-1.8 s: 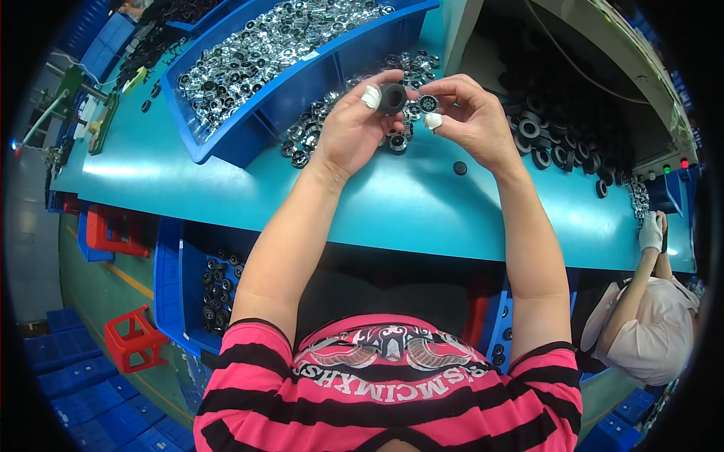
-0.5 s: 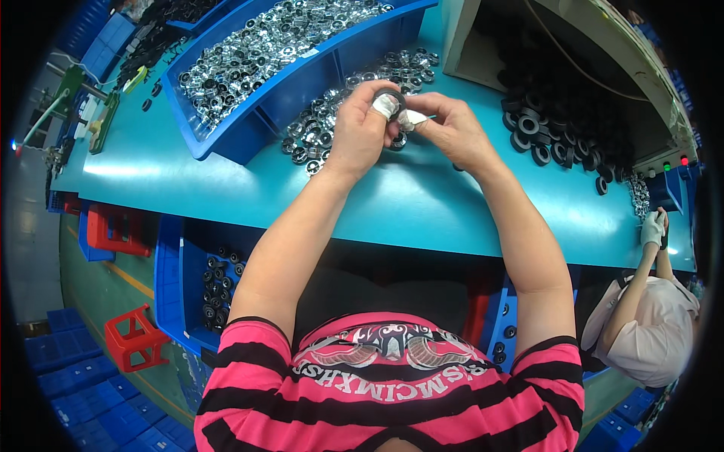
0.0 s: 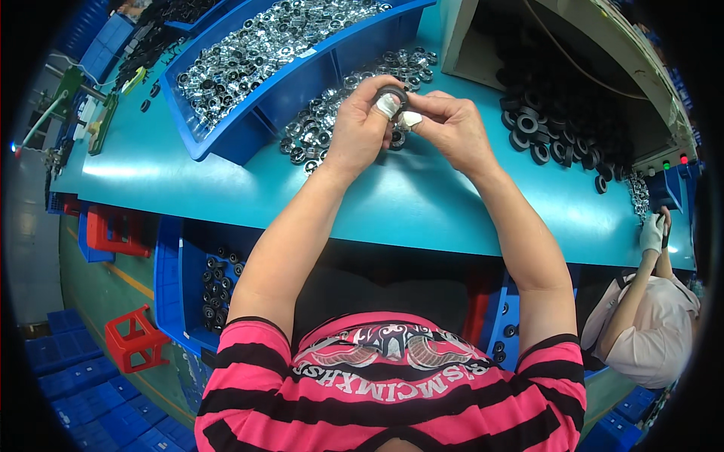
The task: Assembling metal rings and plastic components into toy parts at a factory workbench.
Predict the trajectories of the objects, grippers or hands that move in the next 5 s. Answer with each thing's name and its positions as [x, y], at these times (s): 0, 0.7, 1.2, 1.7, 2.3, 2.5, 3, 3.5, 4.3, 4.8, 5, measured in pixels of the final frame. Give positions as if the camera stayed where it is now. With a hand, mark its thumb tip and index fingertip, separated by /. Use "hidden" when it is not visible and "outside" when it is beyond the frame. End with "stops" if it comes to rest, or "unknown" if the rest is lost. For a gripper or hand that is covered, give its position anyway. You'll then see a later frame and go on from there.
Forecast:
black rubber toy tire: [391, 99] [401, 98] [412, 101] [413, 101] [405, 95] [406, 98] [403, 99] [400, 102] hidden hidden hidden
black rubber toy tire: hidden hidden hidden hidden hidden hidden hidden hidden [506, 72] [422, 97] [416, 105]
left hand: [396, 98]/[403, 90] [404, 115]/[405, 80] [410, 120]/[410, 84] [406, 119]/[408, 83] [413, 116]/[407, 80] [412, 117]/[408, 83] [380, 84]/[411, 113] [375, 83]/[409, 113] [293, 201]/[291, 166] [425, 123]/[427, 78] [422, 126]/[427, 86]
right hand: [404, 120]/[399, 99] [415, 108]/[408, 92] [416, 107]/[410, 100] [415, 105]/[410, 99] [425, 97]/[412, 94] [428, 99]/[415, 84] [416, 111]/[407, 89] [408, 111]/[405, 95] [492, 80]/[505, 61] [438, 116]/[434, 61] [434, 102]/[429, 65]

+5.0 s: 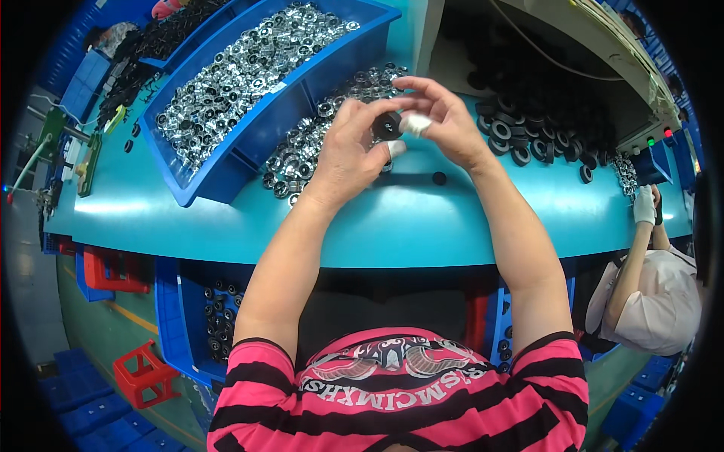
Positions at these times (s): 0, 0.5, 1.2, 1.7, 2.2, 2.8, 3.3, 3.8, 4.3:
black rubber toy tire: [387, 127] [380, 117] [373, 113] [374, 115] [378, 115] [382, 114] [368, 119] [364, 121] [373, 114]
chrome toy wheel hub: hidden hidden [407, 103] [401, 109] [392, 119] [390, 120] [382, 128] [369, 124] [374, 115]
left hand: [396, 147]/[396, 106] [377, 138]/[383, 93] [371, 134]/[374, 92] [380, 136]/[378, 96] [386, 137]/[375, 102] [384, 132]/[382, 105] [378, 122]/[383, 110] [373, 117]/[378, 109] [375, 122]/[379, 94]
right hand: [405, 123]/[397, 84] [387, 164]/[373, 128] [416, 103]/[407, 95] [412, 112]/[399, 97] [400, 132]/[390, 108] [395, 131]/[394, 112] [391, 131]/[388, 112] [382, 143]/[373, 120] [394, 130]/[383, 113]

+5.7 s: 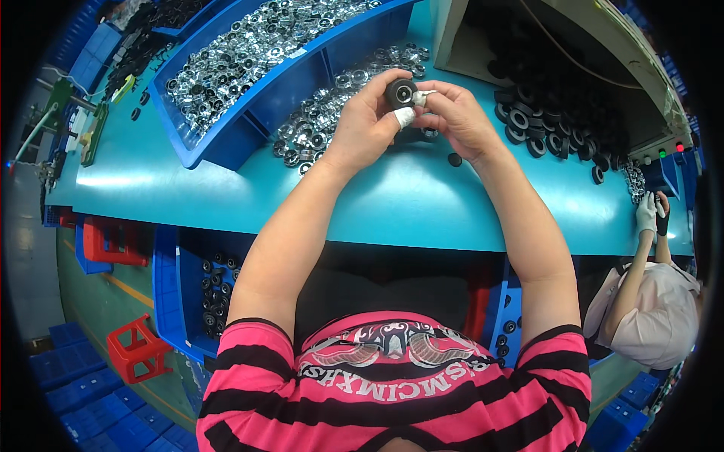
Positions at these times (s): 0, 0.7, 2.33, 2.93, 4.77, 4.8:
black rubber toy tire: hidden hidden [416, 93] [391, 79] [397, 81] [397, 81]
chrome toy wheel hub: [430, 131] [430, 131] hidden [428, 130] [437, 81] [436, 81]
left hand: [408, 116]/[409, 81] [414, 121]/[414, 83] [401, 82]/[413, 70] [366, 74]/[392, 59] [373, 81]/[399, 67] [374, 82]/[400, 68]
right hand: [416, 97]/[404, 93] [415, 108]/[408, 101] [422, 109]/[423, 82] [434, 142]/[424, 122] [436, 97]/[432, 69] [436, 96]/[432, 68]

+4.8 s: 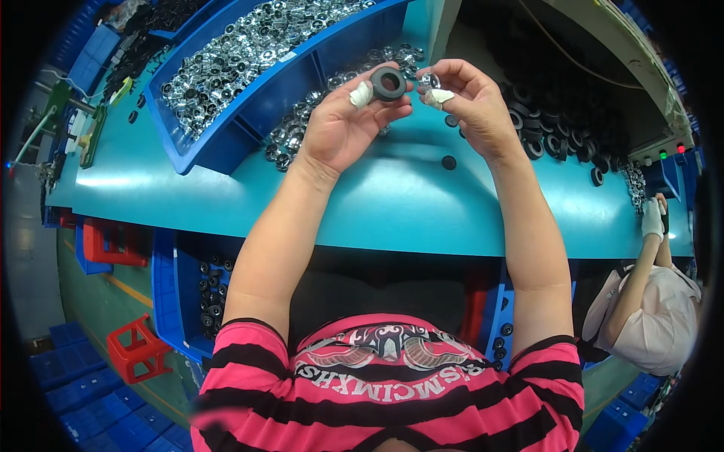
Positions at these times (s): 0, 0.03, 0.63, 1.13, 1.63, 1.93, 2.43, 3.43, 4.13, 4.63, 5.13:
black rubber toy tire: [388, 84] [388, 84] [393, 95] [378, 93] [381, 96] [381, 100] [393, 97] [401, 101] [391, 105] [400, 109] [401, 108]
chrome toy wheel hub: [429, 84] [428, 84] [404, 96] [381, 96] [387, 102] [390, 107] [395, 99] [406, 100] [393, 105] [401, 109] [403, 108]
left hand: [363, 84]/[391, 69] [364, 85]/[392, 70] [386, 96]/[405, 77] [382, 93]/[391, 80] [385, 94]/[394, 84] [390, 95]/[396, 89] [401, 113]/[403, 80] [415, 120]/[407, 95] [397, 117]/[387, 93] [407, 123]/[399, 99] [407, 125]/[402, 97]
right hand: [429, 99]/[425, 70] [428, 99]/[424, 69] [409, 111]/[407, 84] [405, 113]/[397, 84] [392, 119]/[383, 96] [395, 118]/[383, 96] [410, 104]/[399, 94] [414, 108]/[399, 108] [409, 113]/[394, 102] [407, 114]/[399, 113] [409, 108]/[394, 110]

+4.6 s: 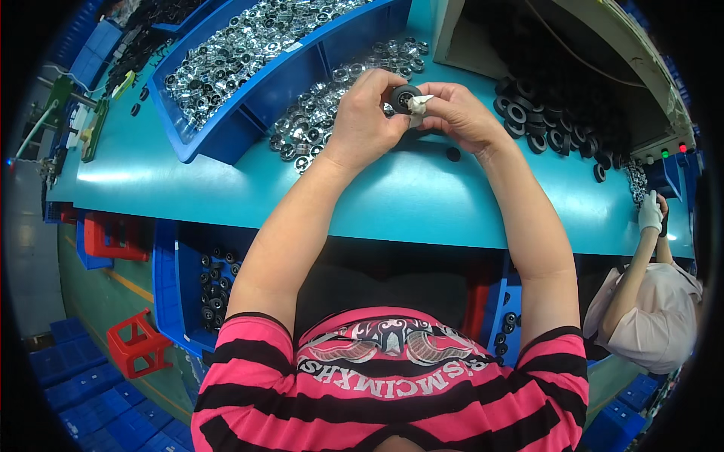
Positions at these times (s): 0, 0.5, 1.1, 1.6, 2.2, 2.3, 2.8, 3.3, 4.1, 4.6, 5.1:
black rubber toy tire: [405, 99] [407, 98] [410, 97] [403, 84] hidden hidden hidden hidden hidden hidden hidden
chrome toy wheel hub: [406, 99] [409, 98] [411, 96] [403, 83] hidden hidden hidden hidden hidden hidden hidden
black rubber toy tire: hidden hidden hidden hidden [505, 79] [501, 83] [411, 87] [393, 85] [372, 79] [376, 81] [390, 90]
left hand: [412, 113]/[404, 90] [413, 116]/[408, 87] [404, 111]/[409, 83] [412, 108]/[403, 72] [195, 298]/[181, 282] [195, 288]/[182, 272] [411, 97]/[409, 74] [379, 95]/[396, 63] [346, 70]/[373, 75] [350, 74]/[377, 72] [385, 89]/[393, 73]
right hand: [413, 104]/[404, 104] [414, 98]/[399, 101] [416, 88]/[397, 96] [448, 65]/[437, 71] [491, 80]/[507, 78] [488, 87]/[503, 81] [414, 109]/[415, 69] [416, 113]/[415, 91] [408, 111]/[405, 89] [408, 101]/[408, 76] [405, 106]/[406, 82]

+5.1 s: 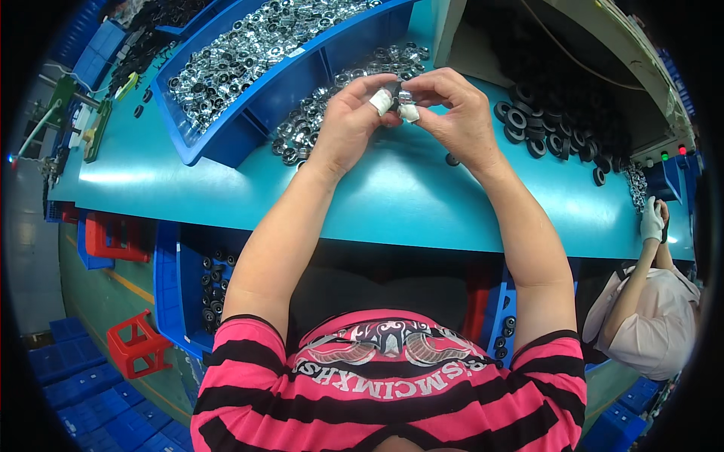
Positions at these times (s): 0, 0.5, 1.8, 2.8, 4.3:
left hand: [386, 94]/[394, 79] [397, 105]/[396, 85] [392, 96]/[400, 85] [393, 102]/[400, 88] [402, 116]/[404, 83]
right hand: [405, 111]/[407, 88] [404, 114]/[400, 89] [397, 113]/[392, 93] [403, 108]/[396, 98] [408, 102]/[399, 92]

